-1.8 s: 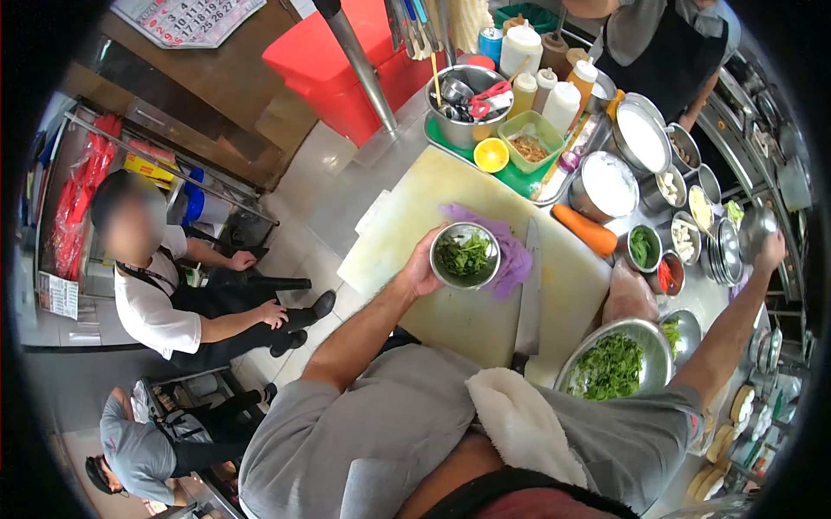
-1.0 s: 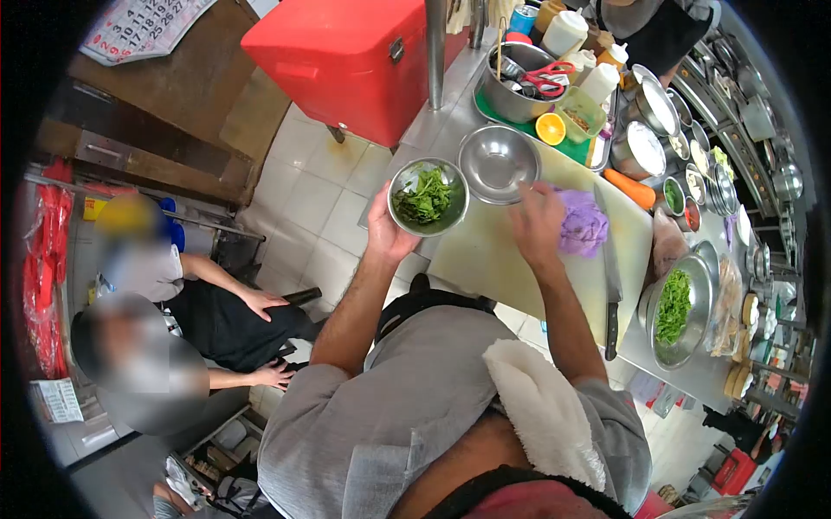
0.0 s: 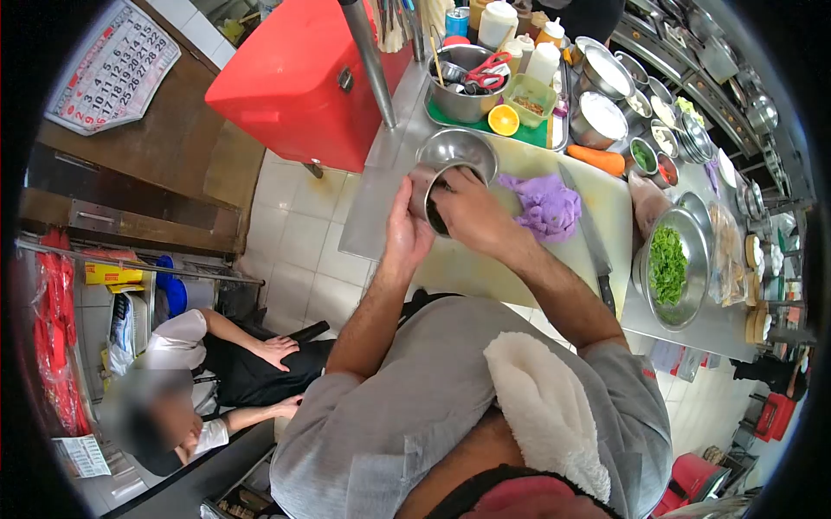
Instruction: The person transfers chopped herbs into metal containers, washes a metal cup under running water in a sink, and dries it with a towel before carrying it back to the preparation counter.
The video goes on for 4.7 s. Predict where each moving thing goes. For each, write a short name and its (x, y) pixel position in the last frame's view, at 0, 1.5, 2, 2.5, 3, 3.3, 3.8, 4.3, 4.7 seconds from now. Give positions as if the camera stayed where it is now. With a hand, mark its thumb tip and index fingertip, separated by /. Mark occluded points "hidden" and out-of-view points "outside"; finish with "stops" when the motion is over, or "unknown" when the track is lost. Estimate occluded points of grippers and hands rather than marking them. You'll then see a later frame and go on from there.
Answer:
small steel cup: (439, 195) (399, 221) (407, 200) (425, 183) (419, 180) (422, 175) (424, 174) (436, 160) (406, 147)
bunch of chopped green herbs: hidden (392, 227) (404, 209) (413, 199) hidden hidden hidden hidden (446, 160)
left hand: (399, 179)/(431, 167) (357, 212)/(383, 196) (365, 191)/(392, 176) (386, 171)/(415, 161) (387, 165)/(415, 155) (389, 161)/(418, 151) (389, 158)/(416, 151) (407, 142)/(422, 139) (370, 138)/(385, 132)
right hand: (443, 211)/(433, 200) (557, 145)/(571, 119) (548, 131)/(568, 108) (423, 200)/(414, 178) (423, 203)/(412, 200) (421, 193)/(412, 189) (430, 192)/(421, 183) (442, 183)/(436, 173) (458, 167)/(443, 155)

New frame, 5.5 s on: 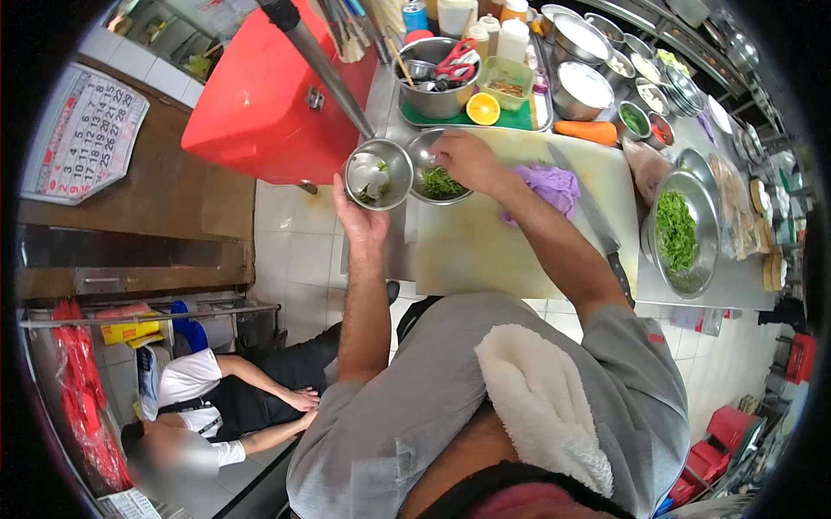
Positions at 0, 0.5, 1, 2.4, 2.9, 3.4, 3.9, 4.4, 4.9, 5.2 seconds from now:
small steel cup: (379, 175) (392, 179) (398, 166) (352, 231) (284, 274) (214, 265) (169, 238) (165, 172) (169, 114) (187, 88)
small herb scrap: hidden hidden hidden hidden (287, 276) (222, 197) (187, 105) (171, 118) hidden hidden
left hand: (334, 177)/(354, 158) (353, 174)/(381, 154) (360, 158)/(388, 142) (317, 232)/(345, 216) (262, 287)/(275, 265) (199, 274)/(207, 260) (159, 245)/(166, 232) (154, 177)/(161, 168) (162, 115)/(168, 109) (179, 89)/(187, 83)
right hand: (440, 165)/(432, 160) (402, 193)/(393, 186) (409, 184)/(406, 175) (381, 258)/(372, 259) (295, 277)/(289, 276) (223, 193)/(221, 188) (188, 107)/(187, 102) (174, 120)/(174, 117) (176, 88)/(177, 86) (219, 23)/(224, 19)

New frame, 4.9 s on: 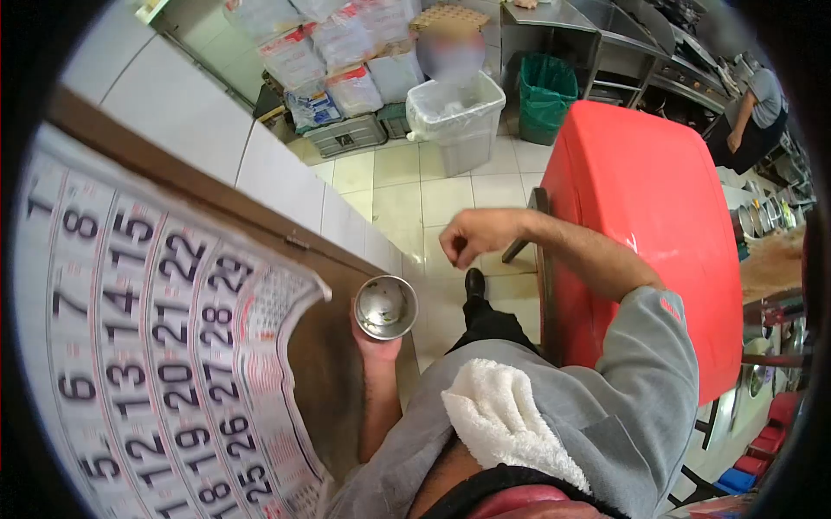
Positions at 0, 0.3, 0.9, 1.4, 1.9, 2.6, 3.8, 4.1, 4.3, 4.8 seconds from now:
small steel cup: (386, 308) (370, 217) (425, 55) (509, 26) (538, 10) (582, 0) (598, 0) stops
left hand: (352, 305)/(369, 290) (345, 219)/(358, 205) (412, 53)/(424, 54) (498, 23)/(508, 26) (527, 6)/(533, 8) outside outside/(588, 2) outside/(587, 2) outside/(592, 4) outside
right hand: (464, 267)/(462, 259) (436, 80)/(436, 72) (547, 70)/(557, 72) (602, 44)/(609, 48) (594, 27)/(598, 26) outside (594, 3)/(595, 5) stops

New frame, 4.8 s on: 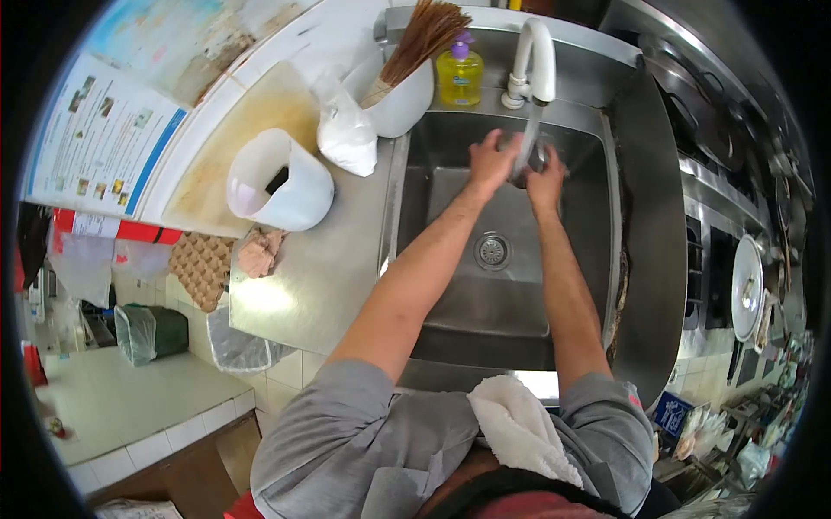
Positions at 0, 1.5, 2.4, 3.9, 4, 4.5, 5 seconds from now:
small steel cup: (526, 160) (468, 189) (338, 270) (338, 270) (338, 270) (338, 270) (357, 246)
worn teal sponge: hidden hidden (265, 206) (472, 301) (455, 302) (376, 256) (405, 223)
black scouring pad: (277, 179) (277, 179) (277, 179) hidden hidden (317, 219) (385, 238)
left hand: (521, 142)/(504, 136) (465, 195)/(484, 177) (287, 230)/(274, 219) (294, 190)/(299, 175) (292, 189)/(298, 173) (302, 232)/(298, 196) (358, 272)/(358, 262)
right hand: (525, 164)/(526, 155) (537, 164)/(541, 152) (295, 156)/(287, 136) (486, 298)/(486, 257) (471, 300)/(468, 259) (386, 252)/(399, 212) (387, 239)/(404, 204)

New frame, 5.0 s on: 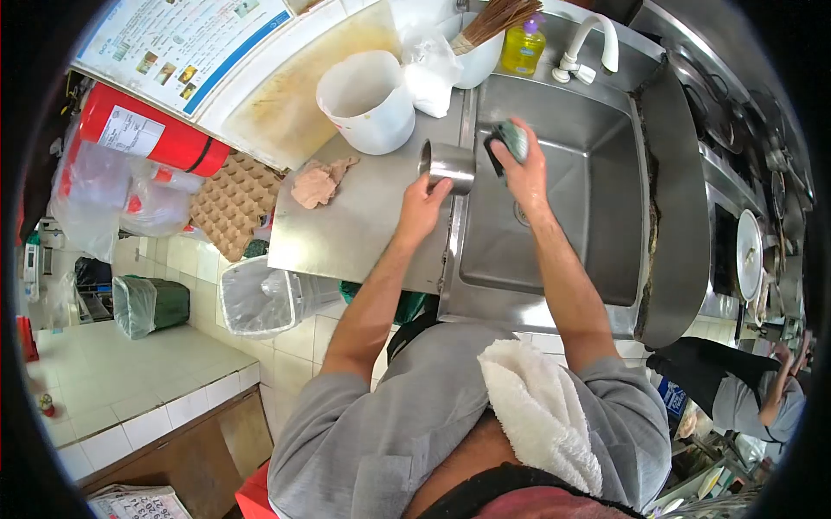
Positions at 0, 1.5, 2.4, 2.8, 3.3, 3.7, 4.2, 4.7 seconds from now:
small steel cup: (448, 167) (465, 183) (482, 194) (468, 171) (461, 171) (480, 187) (462, 204) (459, 204)
worn teal sponge: (513, 140) (475, 155) (504, 181) (450, 178) (480, 137) (514, 133) hidden hidden
left hand: (452, 188)/(449, 182) (459, 192)/(461, 196) (466, 200)/(468, 204) (441, 171)/(453, 168) (441, 170)/(455, 168) (457, 172)/(464, 174) (465, 227)/(486, 167) (461, 230)/(476, 169)
right hand: (493, 153)/(508, 127) (462, 155)/(481, 150) (484, 165)/(480, 171) (465, 181)/(456, 152) (479, 160)/(472, 135) (507, 142)/(507, 132) (449, 208)/(440, 192) (442, 222)/(431, 213)

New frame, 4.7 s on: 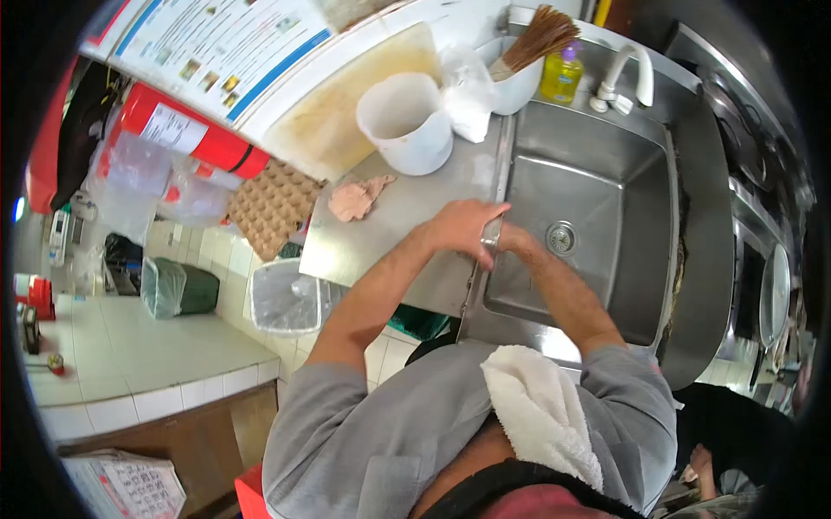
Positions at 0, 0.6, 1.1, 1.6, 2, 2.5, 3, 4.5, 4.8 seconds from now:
small steel cup: (488, 232) (484, 238) (487, 239) (480, 250) (480, 250) (487, 238) (494, 210) (595, 173) (621, 155)
left hand: (487, 258)/(507, 199) (485, 270)/(506, 209) (484, 270)/(504, 215) (481, 275)/(499, 229) (483, 279)/(501, 218) (492, 255)/(489, 223) (510, 240)/(495, 242) (581, 170)/(583, 173) (614, 140)/(614, 147)
right hand: (471, 248)/(460, 238) (475, 244)/(470, 224) (471, 252)/(464, 233) (463, 251)/(457, 240) (463, 244)/(462, 224) (487, 252)/(483, 230) (536, 210)/(528, 204) (628, 94)/(618, 107) (615, 100)/(618, 101)

